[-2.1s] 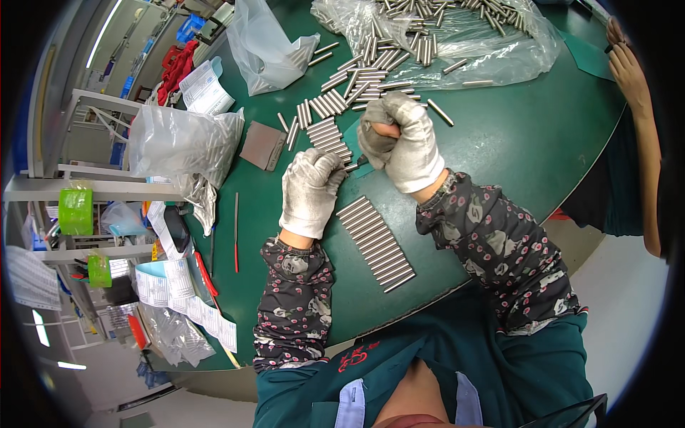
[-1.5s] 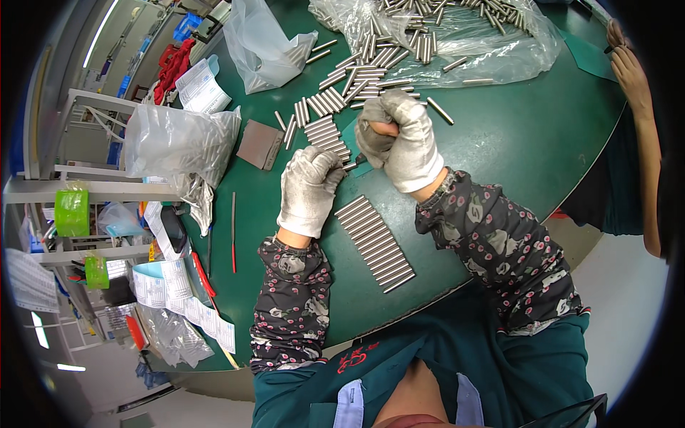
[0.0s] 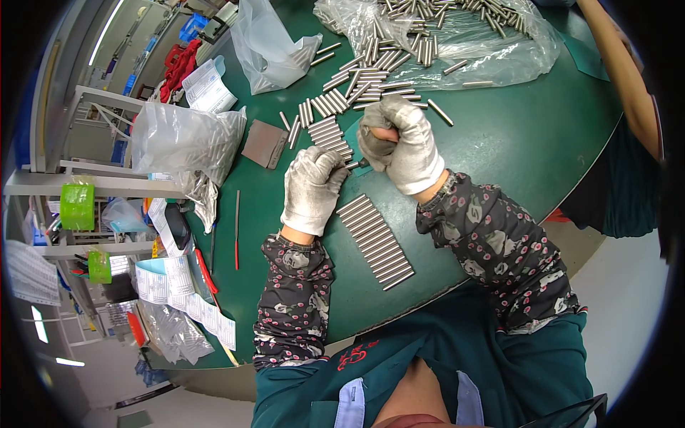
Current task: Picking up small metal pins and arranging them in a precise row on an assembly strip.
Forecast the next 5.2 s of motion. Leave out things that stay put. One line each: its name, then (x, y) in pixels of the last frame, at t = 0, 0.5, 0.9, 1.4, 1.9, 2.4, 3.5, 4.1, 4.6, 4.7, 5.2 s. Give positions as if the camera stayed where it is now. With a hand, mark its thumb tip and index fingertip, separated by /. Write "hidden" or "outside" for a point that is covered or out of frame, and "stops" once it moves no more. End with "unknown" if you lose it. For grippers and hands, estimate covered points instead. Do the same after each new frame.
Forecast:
small steel pin: (351, 203) (351, 203) (351, 203) (351, 203) (352, 182) (352, 170) (354, 167) (354, 167) (354, 167) (354, 167) hidden
small steel pin: (353, 208) (353, 208) (353, 208) (353, 208) (355, 198) (352, 184) (354, 174) stops
small steel pin: (356, 212) (356, 212) (356, 212) (356, 212) (356, 212) (353, 191) (357, 180) (358, 182) (359, 177) stops
right hand: (389, 94)/(389, 138) (392, 93)/(391, 138) (372, 101)/(376, 143) (400, 88)/(399, 131) (392, 88)/(393, 132) (389, 97)/(389, 142) (390, 91)/(387, 135) (396, 90)/(389, 132) (384, 101)/(375, 131) (388, 105)/(372, 127) (390, 95)/(390, 136)

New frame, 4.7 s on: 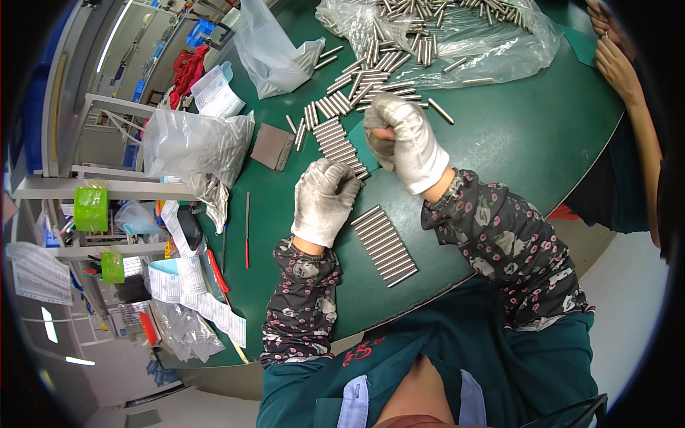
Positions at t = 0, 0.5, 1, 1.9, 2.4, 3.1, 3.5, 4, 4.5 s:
dark pointed hand tool: (374, 157) (373, 154) (383, 173) (379, 182) (377, 182) (382, 174) (380, 176) stops
right hand: (382, 107)/(370, 129) (386, 97)/(388, 137) (393, 105)/(399, 147) (407, 115)/(409, 160) (397, 119)/(403, 163) (411, 105)/(414, 151) unknown

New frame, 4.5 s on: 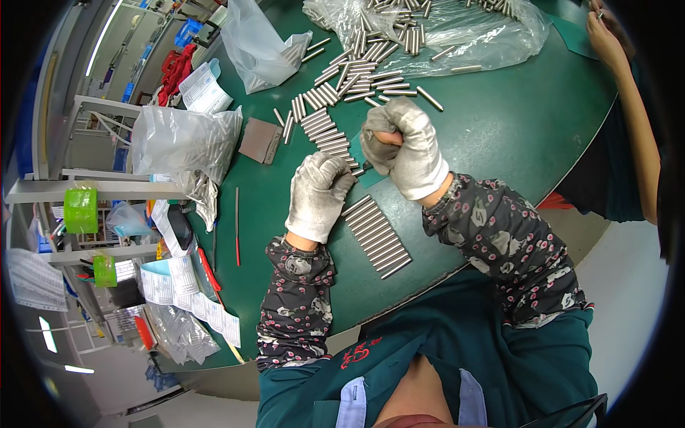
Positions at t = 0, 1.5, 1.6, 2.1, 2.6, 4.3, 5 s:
small steel pin: (356, 204) (356, 204) (356, 204) (356, 204) (358, 193) (359, 181) (359, 180)
left hand: (348, 179)/(345, 171) (348, 178)/(344, 167) (348, 178)/(344, 167) (347, 181)/(340, 172) (349, 183)/(344, 174) (347, 188)/(343, 181) (352, 206)/(347, 196)

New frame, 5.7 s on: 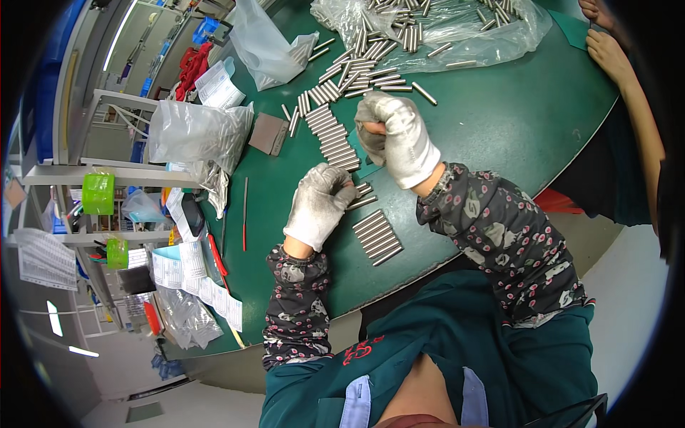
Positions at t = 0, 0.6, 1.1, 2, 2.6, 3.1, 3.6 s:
dark pointed hand tool: (369, 159) (379, 170) (374, 173) (368, 178) (375, 171) stops
right hand: (377, 90)/(374, 129) (400, 99)/(398, 137) (394, 114)/(397, 147) (366, 137)/(365, 163) (404, 103)/(403, 141) (403, 103)/(403, 142) (396, 107)/(400, 146)

